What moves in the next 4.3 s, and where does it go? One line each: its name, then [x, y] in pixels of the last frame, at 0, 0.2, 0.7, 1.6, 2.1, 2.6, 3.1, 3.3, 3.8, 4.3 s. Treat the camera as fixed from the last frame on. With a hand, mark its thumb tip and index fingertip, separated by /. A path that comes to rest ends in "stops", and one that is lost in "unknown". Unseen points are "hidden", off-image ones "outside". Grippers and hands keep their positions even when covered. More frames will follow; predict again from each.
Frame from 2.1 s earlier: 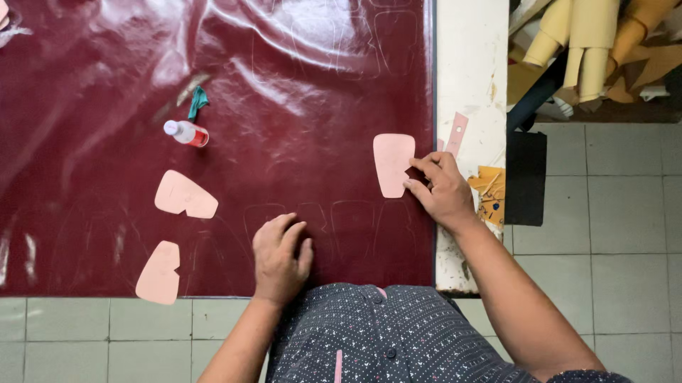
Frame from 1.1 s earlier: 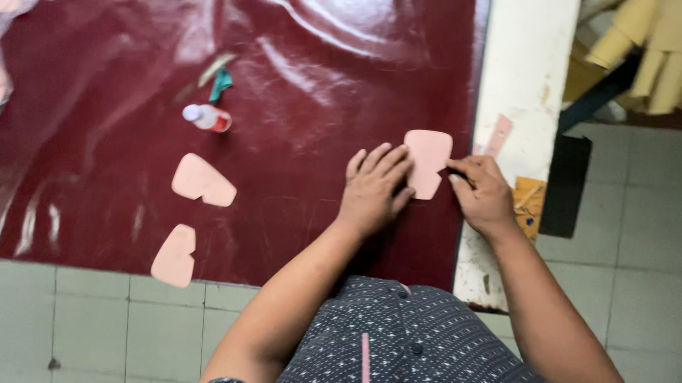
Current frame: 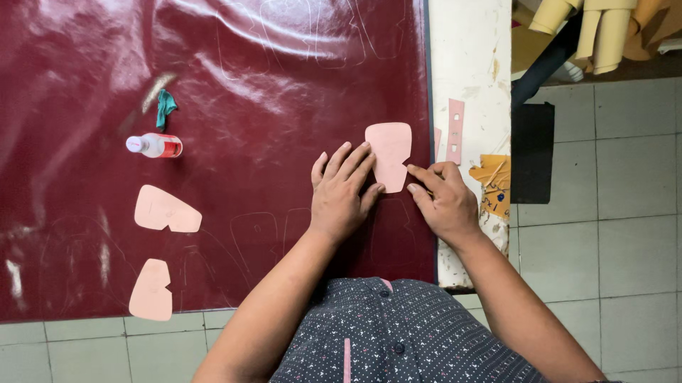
thin gold marking pen: hidden hidden hidden [433, 162] [390, 161] [400, 140] [410, 118] [426, 124] [426, 161] [426, 173]
left hand: [381, 186]/[371, 154] [381, 186]/[371, 155] [381, 187]/[372, 154] [384, 190]/[385, 167] [406, 202]/[400, 200] [410, 190]/[385, 160] [398, 185]/[392, 169] [393, 181]/[390, 166] [383, 182]/[389, 168] [377, 182]/[392, 165]
right hand: [411, 189]/[411, 168] [411, 189]/[412, 169] [407, 191]/[410, 169] [425, 170]/[419, 152] [381, 164]/[385, 165] [370, 148]/[376, 147] [404, 119]/[407, 118] [418, 126]/[423, 125] [417, 164]/[421, 161] [422, 176]/[425, 174]

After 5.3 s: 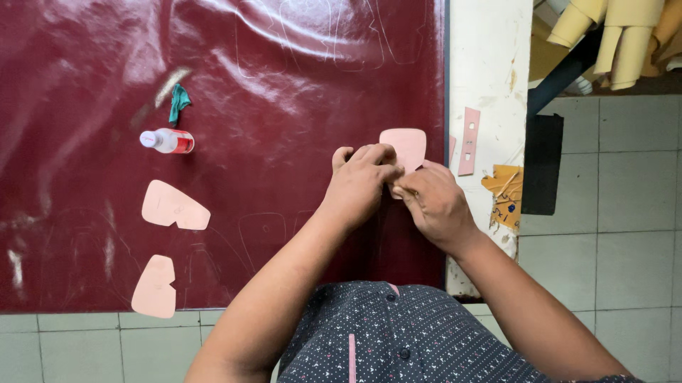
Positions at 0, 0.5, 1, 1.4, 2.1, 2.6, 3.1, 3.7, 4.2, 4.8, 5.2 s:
pink notched pattern template: [403, 157] [408, 163] [356, 165] [360, 166] [359, 166] [359, 166] [359, 166] [360, 166] [361, 163] [363, 156] [360, 163]
thin gold marking pen: [406, 190] [401, 188] [396, 185] hidden hidden hidden hidden hidden [403, 166] [345, 171] [360, 136]
left hand: [387, 184]/[398, 175] [391, 193]/[373, 160] [340, 190]/[337, 158] [342, 192]/[343, 162] [342, 191]/[342, 162] [343, 194]/[348, 166] [343, 193]/[347, 165] [344, 194]/[347, 166] [360, 191]/[361, 178] [397, 214]/[402, 192] [377, 187]/[368, 161]
right hand: [399, 193]/[403, 189] [414, 152]/[428, 134] [382, 200]/[386, 182] [387, 201]/[384, 184] [386, 202]/[382, 184] [386, 202]/[382, 185] [385, 202]/[381, 186] [386, 202]/[381, 186] [397, 178]/[390, 166] [334, 177]/[338, 180] [346, 129]/[352, 130]

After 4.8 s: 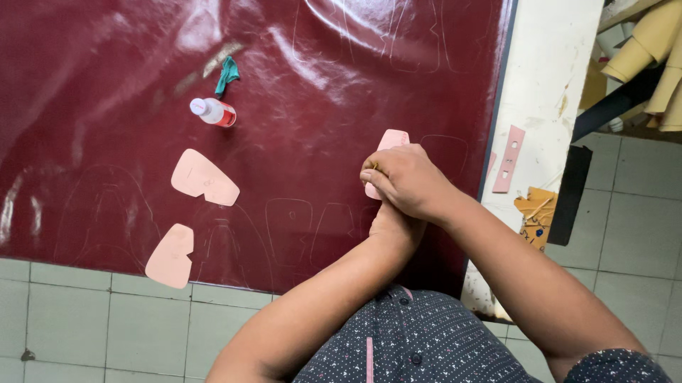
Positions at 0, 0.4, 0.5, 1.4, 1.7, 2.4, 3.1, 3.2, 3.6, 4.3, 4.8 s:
pink notched pattern template: [388, 156] [388, 163] [388, 161] [392, 165] [395, 165] [396, 167] [389, 162] [389, 161] [390, 160] [371, 172] [369, 168]
thin gold marking pen: [376, 168] [397, 135] [405, 123] [425, 160] [428, 170] [407, 209] hidden hidden hidden [485, 156] [472, 161]
left hand: [413, 220]/[421, 198] [401, 189]/[397, 162] [401, 187]/[396, 158] [392, 189]/[393, 177] [386, 183]/[391, 174] [385, 185]/[390, 176] [423, 229]/[430, 204] [423, 226]/[428, 204] [421, 223]/[424, 200] [362, 212]/[352, 183] [359, 210]/[349, 184]
right hand: [365, 173]/[367, 176] [384, 127]/[390, 128] [390, 123]/[395, 124] [415, 162]/[420, 159] [422, 172]/[426, 170] [400, 216]/[403, 210] [378, 193]/[382, 190] [372, 197]/[377, 193] [370, 199]/[371, 195] [470, 155]/[475, 150] [458, 158]/[461, 155]

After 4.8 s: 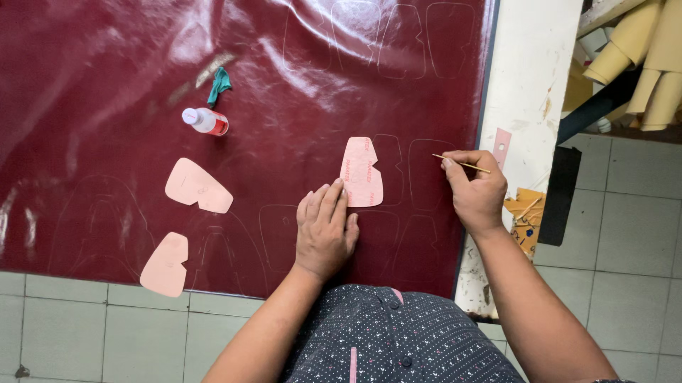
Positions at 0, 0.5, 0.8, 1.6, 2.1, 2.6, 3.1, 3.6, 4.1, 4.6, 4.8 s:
pink notched pattern template: [361, 173] [336, 162] [328, 158] [330, 156] [355, 162] [299, 188] [180, 180] stops
pink notched pattern template: [165, 266] [165, 266] [165, 266] [165, 266] [165, 266] [166, 260] [204, 270] [305, 167] [338, 162] stops
thin gold marking pen: [462, 164] [426, 170] [416, 169] [417, 188] hidden hidden hidden [389, 223] [386, 208] stops
left hand: [354, 215]/[343, 190] [350, 211]/[320, 182] [350, 209]/[315, 180] [353, 205]/[319, 175] [350, 203]/[339, 174] [224, 255]/[192, 229] [204, 256]/[206, 242] [296, 174]/[300, 162] [334, 187]/[336, 158] [336, 190]/[336, 160] [336, 192]/[336, 160]
right hand: [449, 161]/[452, 159] [412, 169]/[415, 165] [398, 169]/[403, 166] [406, 187]/[408, 186] [367, 203]/[373, 173] [322, 225]/[325, 203] [230, 216]/[233, 197] [387, 223]/[388, 213] [377, 212]/[384, 193] stops

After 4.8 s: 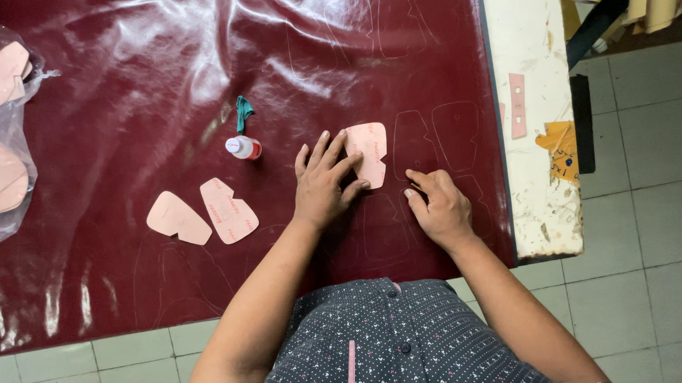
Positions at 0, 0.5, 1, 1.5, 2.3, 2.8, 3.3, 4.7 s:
thin gold marking pen: [416, 186] [416, 186] [416, 187] [417, 184] [359, 154] [359, 124] [401, 123] [403, 184]
left hand: [366, 185]/[358, 156] [366, 184]/[358, 154] [367, 185]/[359, 155] [369, 184]/[360, 155] [397, 200]/[396, 197] [391, 182]/[383, 160] [382, 177]/[378, 165] [372, 183]/[370, 169]
right hand: [409, 194]/[411, 174] [409, 193]/[412, 174] [409, 194]/[411, 175] [410, 193]/[411, 176] [352, 162]/[361, 162] [353, 129]/[353, 126] [396, 126]/[397, 125] [396, 187]/[398, 183]

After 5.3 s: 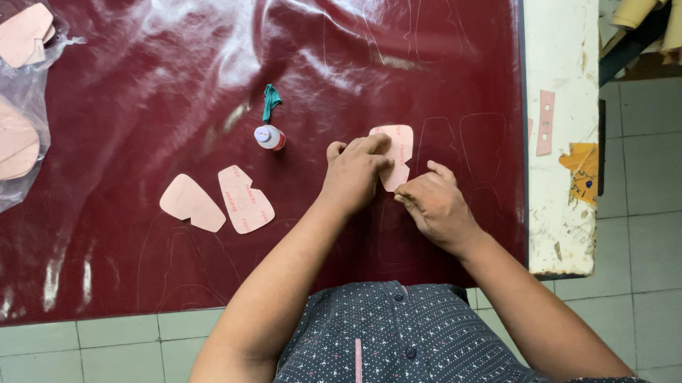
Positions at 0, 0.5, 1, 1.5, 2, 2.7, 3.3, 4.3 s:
pink notched pattern template: [393, 155] [393, 155] [392, 156] [379, 132] [352, 165] stops
thin gold marking pen: [406, 197] [391, 169] [408, 152] [425, 135] [389, 191] stops
left hand: [379, 169]/[392, 165] [377, 169]/[387, 165] [387, 186]/[388, 164] [350, 173]/[343, 151] [340, 190]/[341, 165] [340, 191]/[337, 162] [340, 190]/[338, 162] [338, 192]/[346, 171]
right hand: [397, 199]/[399, 194] [391, 170]/[390, 165] [422, 159]/[418, 146] [402, 145]/[410, 137] [382, 198]/[380, 180] stops

